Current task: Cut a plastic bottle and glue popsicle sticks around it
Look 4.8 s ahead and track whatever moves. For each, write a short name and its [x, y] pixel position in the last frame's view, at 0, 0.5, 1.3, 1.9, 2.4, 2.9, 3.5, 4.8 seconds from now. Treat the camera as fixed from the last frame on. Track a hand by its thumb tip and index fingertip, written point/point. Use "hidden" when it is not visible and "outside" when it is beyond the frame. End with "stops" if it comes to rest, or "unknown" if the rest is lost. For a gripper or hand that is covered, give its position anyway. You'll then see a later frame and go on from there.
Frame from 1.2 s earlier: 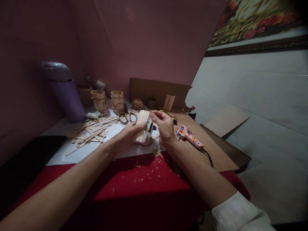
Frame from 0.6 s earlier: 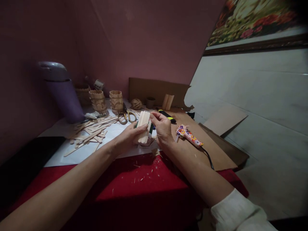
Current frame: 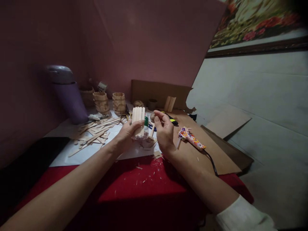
cut plastic bottle with popsicle sticks glued on: [140, 123] [136, 118] [132, 119] [133, 117] [132, 117] [135, 120] [131, 119] [127, 122]
left hand: [147, 122]/[145, 120] [144, 117]/[141, 116] [140, 117]/[136, 117] [142, 116]/[136, 114] [140, 116]/[136, 113] [143, 119]/[137, 115] [139, 117]/[134, 113] [133, 124]/[122, 112]
right hand: [155, 116]/[152, 113] [146, 128]/[140, 121] [145, 130]/[138, 125] [141, 131]/[139, 129] [163, 115]/[166, 119] [145, 126]/[152, 124] [186, 101]/[182, 118] [147, 127]/[143, 127]

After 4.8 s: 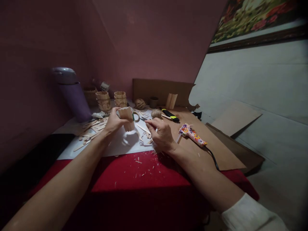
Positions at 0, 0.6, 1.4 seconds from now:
right hand: [146, 124]/[143, 123] [146, 123]/[141, 120] [137, 119]/[127, 109]

